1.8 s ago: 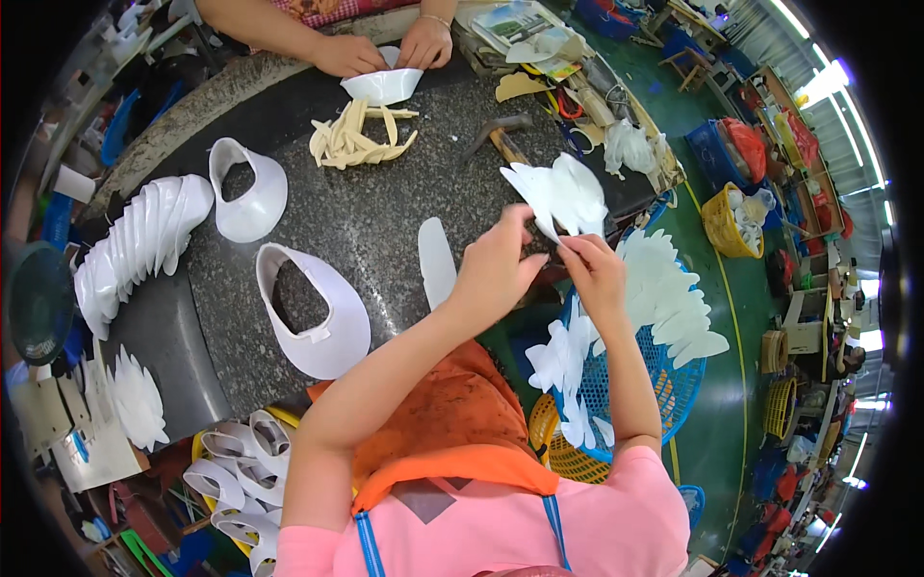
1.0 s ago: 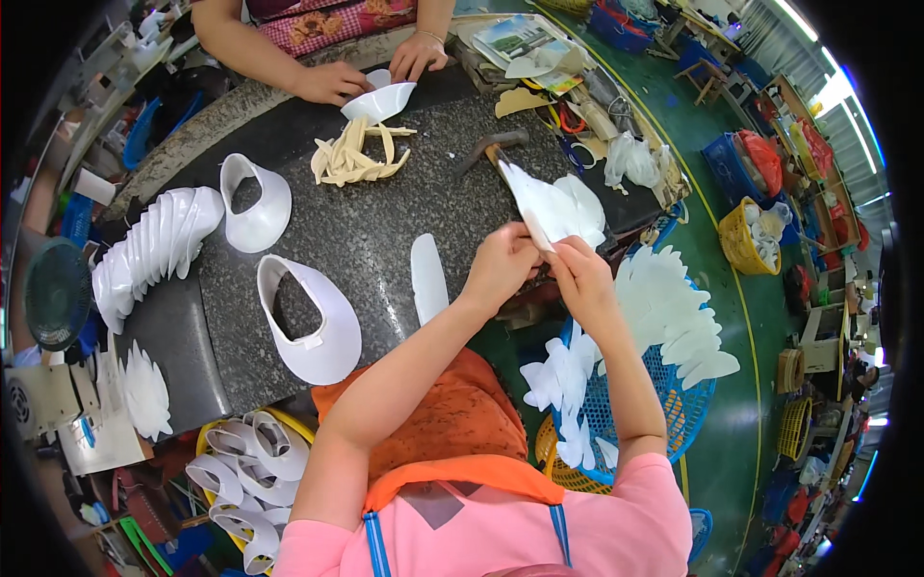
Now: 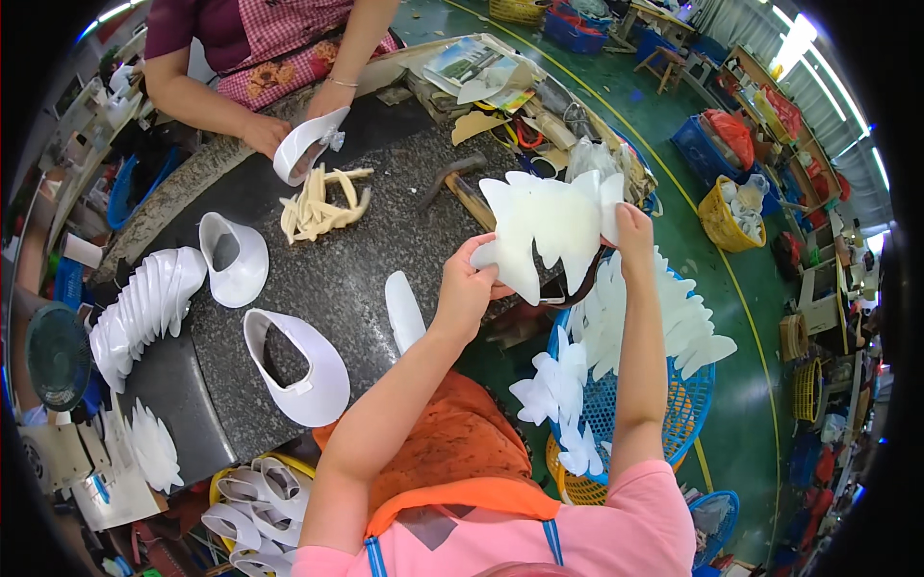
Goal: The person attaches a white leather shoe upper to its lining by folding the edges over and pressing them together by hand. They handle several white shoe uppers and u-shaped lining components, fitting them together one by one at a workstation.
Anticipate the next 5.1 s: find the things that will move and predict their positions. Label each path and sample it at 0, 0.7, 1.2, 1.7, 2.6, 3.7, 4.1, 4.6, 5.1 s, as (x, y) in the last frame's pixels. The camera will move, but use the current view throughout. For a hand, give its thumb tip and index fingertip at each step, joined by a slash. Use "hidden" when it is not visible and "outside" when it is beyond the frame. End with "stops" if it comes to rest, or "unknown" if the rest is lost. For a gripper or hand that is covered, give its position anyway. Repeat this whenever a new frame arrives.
white leather shoe upper: (299, 372) (299, 372) (299, 372) (299, 372) (299, 372) (308, 358) (243, 382) (331, 383) (346, 378)
stack of white crescent pieces: (549, 226) (508, 230) stops
white crescent toe piece: hidden (531, 232) (353, 432) (336, 397) (330, 396) (326, 393) hidden hidden hidden
long white lining strip: (404, 312) (404, 312) (404, 312) (404, 312) (404, 312) (404, 312) (407, 321) (353, 237) (301, 308)
left hand: (496, 268)/(497, 236) (478, 288)/(421, 230) (331, 447)/(321, 431) (312, 410)/(298, 398) (310, 408)/(300, 408) (358, 413)/(337, 377) (231, 422)/(213, 400) (303, 433)/(293, 422) (292, 343)/(284, 320)
right hand: (614, 205)/(604, 207) (533, 261)/(530, 247) (374, 413)/(373, 402) (354, 376)/(359, 363) (348, 374)/(360, 368) (395, 378)/(383, 356) (440, 361)/(418, 337) (440, 235)/(406, 274) (351, 299)/(332, 304)

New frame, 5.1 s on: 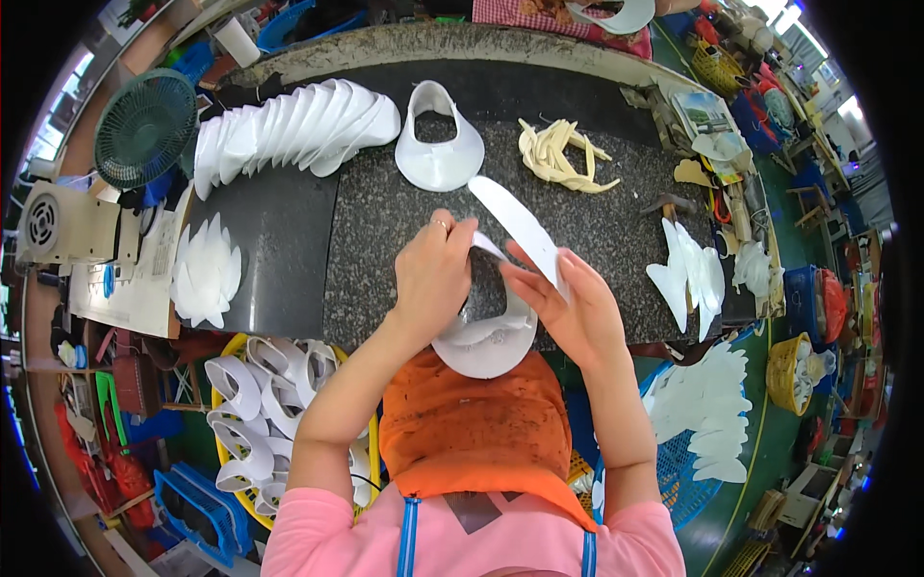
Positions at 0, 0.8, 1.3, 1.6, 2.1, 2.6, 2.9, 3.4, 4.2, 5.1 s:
white leather shoe upper: (485, 314) (481, 310) (476, 319) (480, 312) (483, 317) (497, 309) (498, 303) (498, 302) (492, 325) (535, 283)
long white lining strip: (520, 231) (484, 256) (476, 262) (474, 256) (481, 260) (493, 236) (502, 225) (493, 236) (492, 264) (506, 224)
left hand: (459, 253)/(468, 228) (449, 252)/(448, 238) (447, 254)/(437, 249) (451, 248)/(440, 245) (453, 272)/(450, 251) (468, 245)/(478, 220) (469, 238)/(484, 222) (468, 243)/(478, 223) (470, 277)/(485, 259) (487, 264)/(482, 248)
right hand: (567, 253)/(542, 245) (515, 241)/(516, 248) (513, 248)/(518, 256) (511, 244)/(521, 248) (506, 272)/(498, 250) (512, 246)/(517, 225) (511, 246)/(530, 213) (519, 252)/(519, 240) (515, 272)/(504, 263) (580, 320)/(581, 296)

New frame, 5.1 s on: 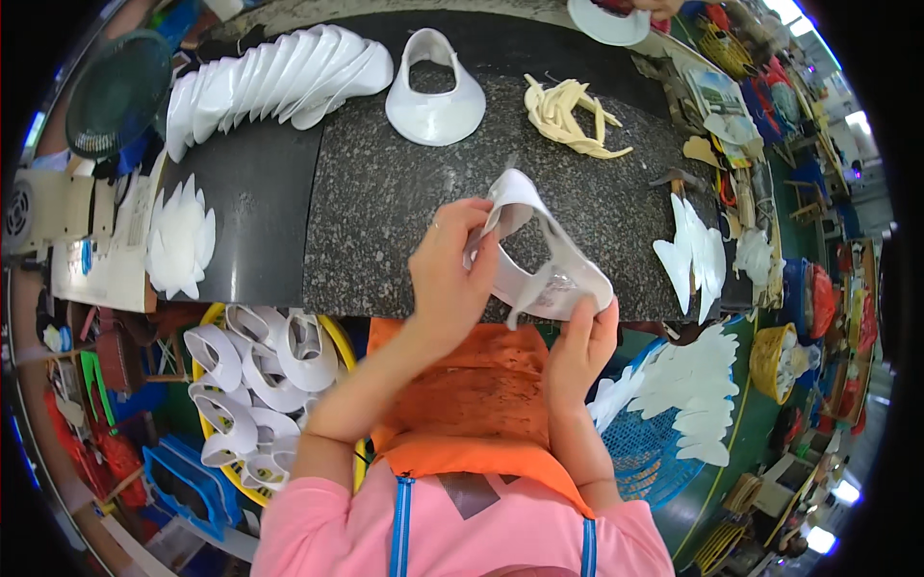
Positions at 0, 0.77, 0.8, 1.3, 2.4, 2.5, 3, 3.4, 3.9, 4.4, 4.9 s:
white leather shoe upper: (537, 252) (556, 232) (547, 233) (489, 227) (441, 217) (444, 198) (456, 183) (469, 188) (442, 192) (473, 201) (439, 201)
left hand: (490, 230)/(486, 212) (465, 255)/(512, 287) (463, 252)/(514, 276) (444, 244)/(472, 218) (463, 237)/(478, 224) (465, 228)/(482, 218) (435, 215)/(427, 151) (435, 213)/(451, 172) (387, 205)/(407, 170) (438, 235)/(421, 178) (463, 259)/(467, 246)
right hand: (584, 295)/(586, 270) (599, 129)/(585, 165) (577, 132)/(568, 164) (551, 183)/(557, 161) (490, 240)/(493, 220) (511, 204)/(504, 196) (502, 158)/(505, 151) (530, 159)/(513, 158) (462, 234)/(479, 180) (499, 200)/(524, 208) (587, 121)/(598, 121)

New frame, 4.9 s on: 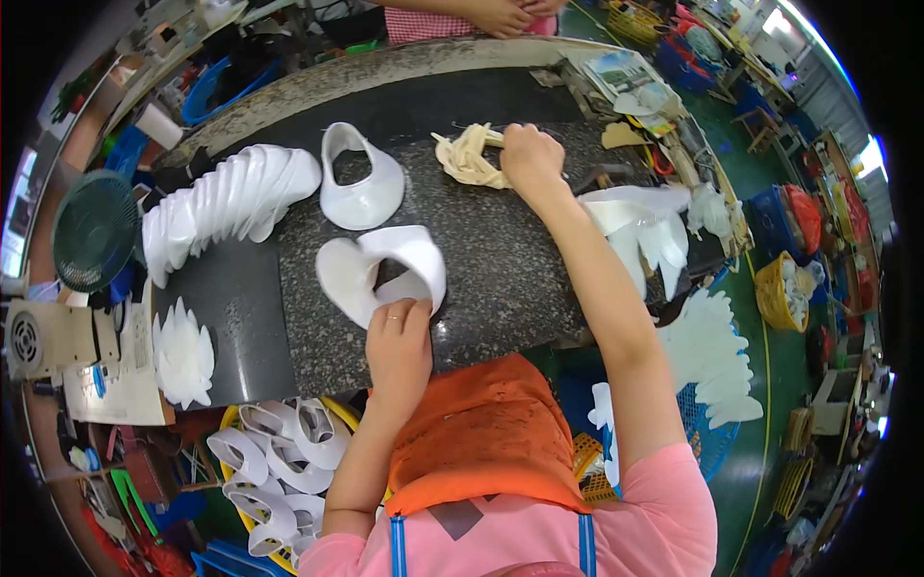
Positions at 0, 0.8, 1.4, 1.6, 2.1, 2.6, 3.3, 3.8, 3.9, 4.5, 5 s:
white leather shoe upper: (383, 276) (381, 270) (395, 274) (395, 274) (395, 274) (395, 274) (395, 274) (395, 274) (395, 274) (387, 257) (406, 277)
bunch of beige strips: (474, 156) (457, 165) (470, 153) (468, 140) (454, 131) (479, 140) (451, 145) (474, 127) stops
single beige strip: hidden hidden hidden hidden hidden hidden (551, 104) (532, 129) (517, 126) (503, 235) (470, 285)
left hand: (422, 319)/(420, 306) (415, 321)/(407, 307) (456, 190)/(456, 163) (456, 190)/(460, 165) (421, 166)/(424, 152) (490, 129)/(489, 110) (452, 116)/(443, 101) (531, 140)/(521, 122) (512, 137)/(511, 131) (406, 304)/(404, 285) (387, 308)/(393, 275)
right hand: (502, 150)/(514, 145) (489, 139)/(492, 134) (479, 132)/(482, 130) (482, 120)/(486, 118) (493, 118)/(492, 110) (506, 118)/(507, 128) (552, 102)/(550, 105) (537, 134)/(524, 139) (526, 138)/(515, 144) (506, 246)/(491, 245) (481, 283)/(464, 280)

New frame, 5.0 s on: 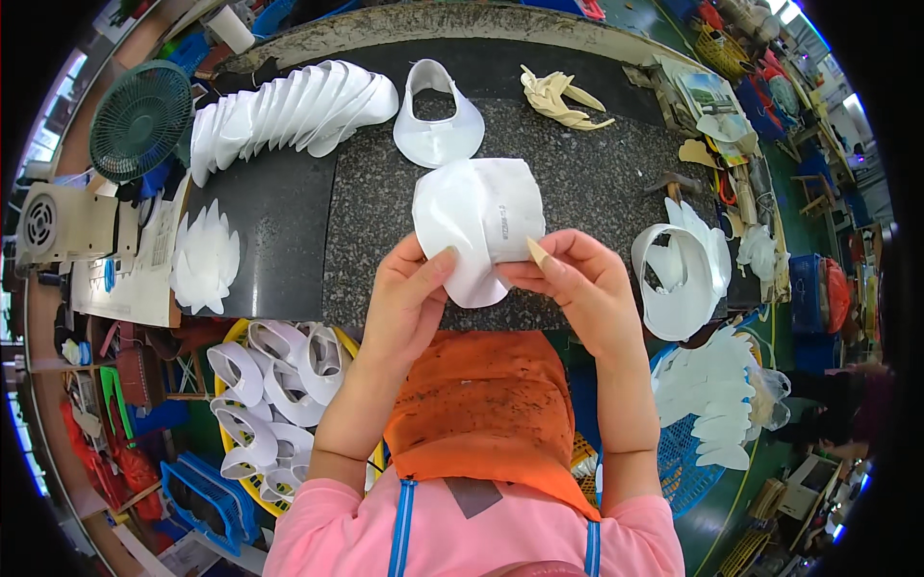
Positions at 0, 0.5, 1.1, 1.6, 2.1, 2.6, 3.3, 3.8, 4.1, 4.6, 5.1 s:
white leather shoe upper: (476, 228) (471, 238) (482, 244) (493, 241) (504, 236) (516, 236) (530, 231) (520, 225) (500, 204) (520, 242) (514, 250)
single beige strip: (539, 254) (523, 344) hidden hidden (497, 271) (519, 264) (534, 253) hidden hidden hidden hidden
left hand: (448, 255)/(460, 223) (477, 304)/(486, 272) (491, 332)/(496, 296) (494, 332)/(502, 297) (504, 328)/(506, 299) (509, 317)/(513, 282) (520, 310)/(522, 280) (521, 311)/(521, 289) (513, 304)/(513, 280) (510, 313)/(509, 286) (481, 330)/(492, 298)
right hand: (551, 255)/(533, 248) (540, 339)/(531, 330) (494, 272)/(497, 269) (496, 274)/(499, 268) (511, 267)/(519, 265) (530, 265)/(539, 263) (545, 252)/(551, 246) (544, 267)/(523, 244) (517, 248)/(509, 229) (524, 289)/(507, 273) (517, 298)/(508, 280)

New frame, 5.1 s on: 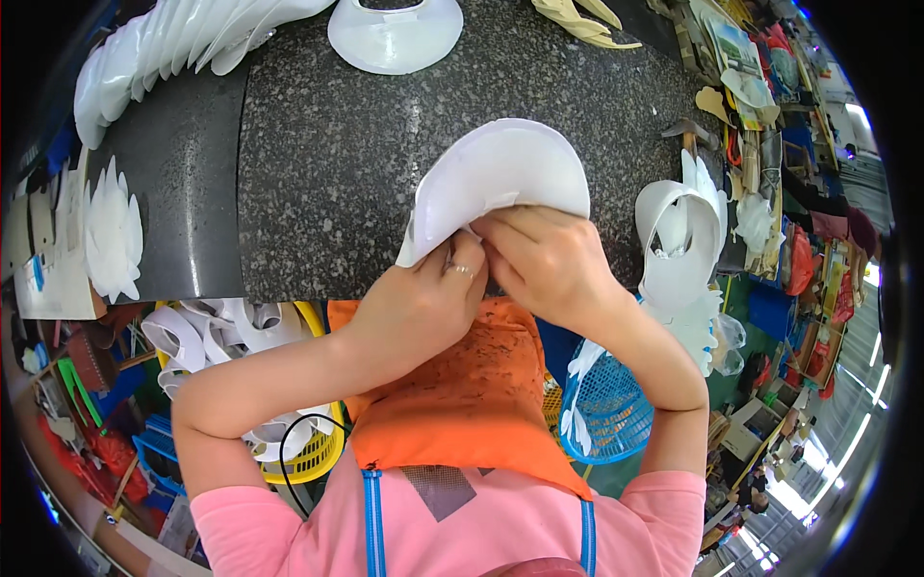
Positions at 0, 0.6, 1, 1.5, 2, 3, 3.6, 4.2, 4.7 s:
white leather shoe upper: (495, 185) (459, 182) (406, 214) (400, 201) (386, 182) (394, 215) (406, 219) (401, 170) (377, 191)
left hand: (446, 282)/(461, 241) (359, 279)/(400, 245) (378, 287)/(393, 258) (321, 291)/(366, 246) (363, 299)/(377, 263) (362, 304)/(375, 270) (318, 252)/(378, 208) (346, 257)/(384, 212) (363, 255)/(381, 214)
right hand: (496, 247)/(484, 223) (449, 249)/(443, 223) (430, 243)/(415, 226) (425, 255)/(425, 242) (431, 215)/(420, 204) (435, 247)/(417, 227) (451, 271)/(432, 245) (419, 195)/(410, 142) (416, 210)/(409, 201)

